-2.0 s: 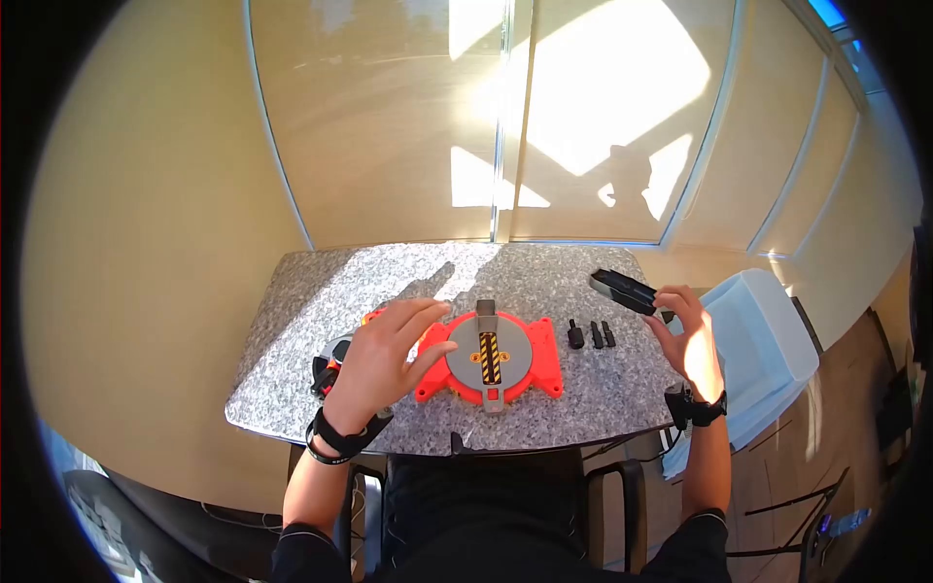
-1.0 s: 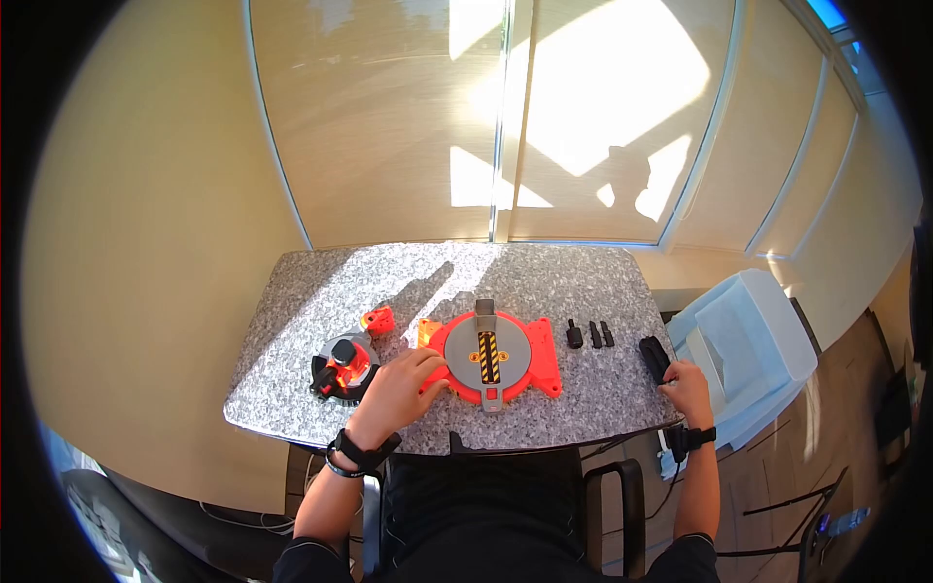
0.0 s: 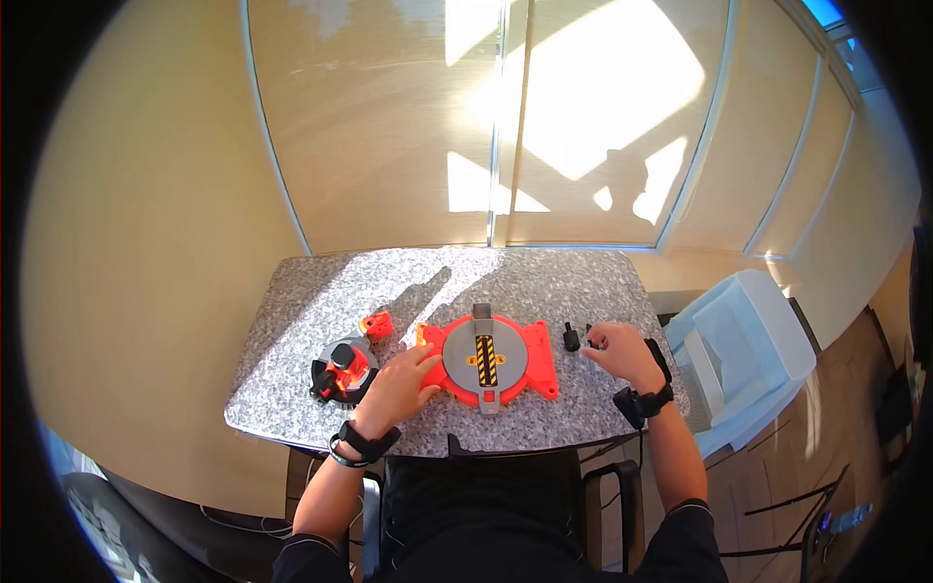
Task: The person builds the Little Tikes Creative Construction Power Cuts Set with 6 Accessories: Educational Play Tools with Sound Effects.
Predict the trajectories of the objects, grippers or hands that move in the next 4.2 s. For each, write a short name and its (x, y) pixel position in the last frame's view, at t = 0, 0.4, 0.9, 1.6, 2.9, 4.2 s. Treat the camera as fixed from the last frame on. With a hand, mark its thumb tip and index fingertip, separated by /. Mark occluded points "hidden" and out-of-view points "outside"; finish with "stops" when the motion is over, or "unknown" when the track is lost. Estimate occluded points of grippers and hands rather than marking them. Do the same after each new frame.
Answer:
black knob bolt: (570, 338) (570, 339) (568, 338) (567, 341) (553, 394) (543, 404)
left hand: (437, 386)/(436, 352) (442, 384)/(449, 348) (450, 380)/(452, 337) (456, 384)/(462, 344) (481, 382)/(465, 345) (491, 399)/(515, 375)
right hand: (584, 349)/(592, 337) (565, 350)/(566, 331) (566, 349)/(570, 336) (570, 352)/(572, 339) (547, 402)/(545, 384) (537, 414)/(542, 394)

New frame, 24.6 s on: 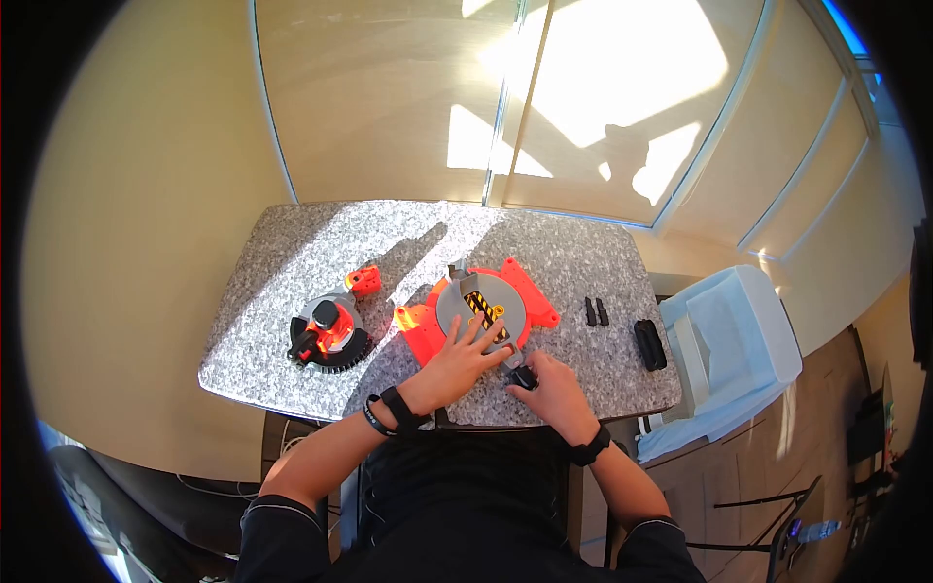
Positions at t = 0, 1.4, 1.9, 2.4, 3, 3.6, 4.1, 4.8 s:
right hand: (510, 386)/(530, 364) (514, 380)/(535, 373) (515, 377)/(533, 375) (513, 381)/(532, 371) (514, 379)/(533, 374) (515, 379)/(532, 371) (514, 379)/(533, 372) (545, 321)/(546, 301)

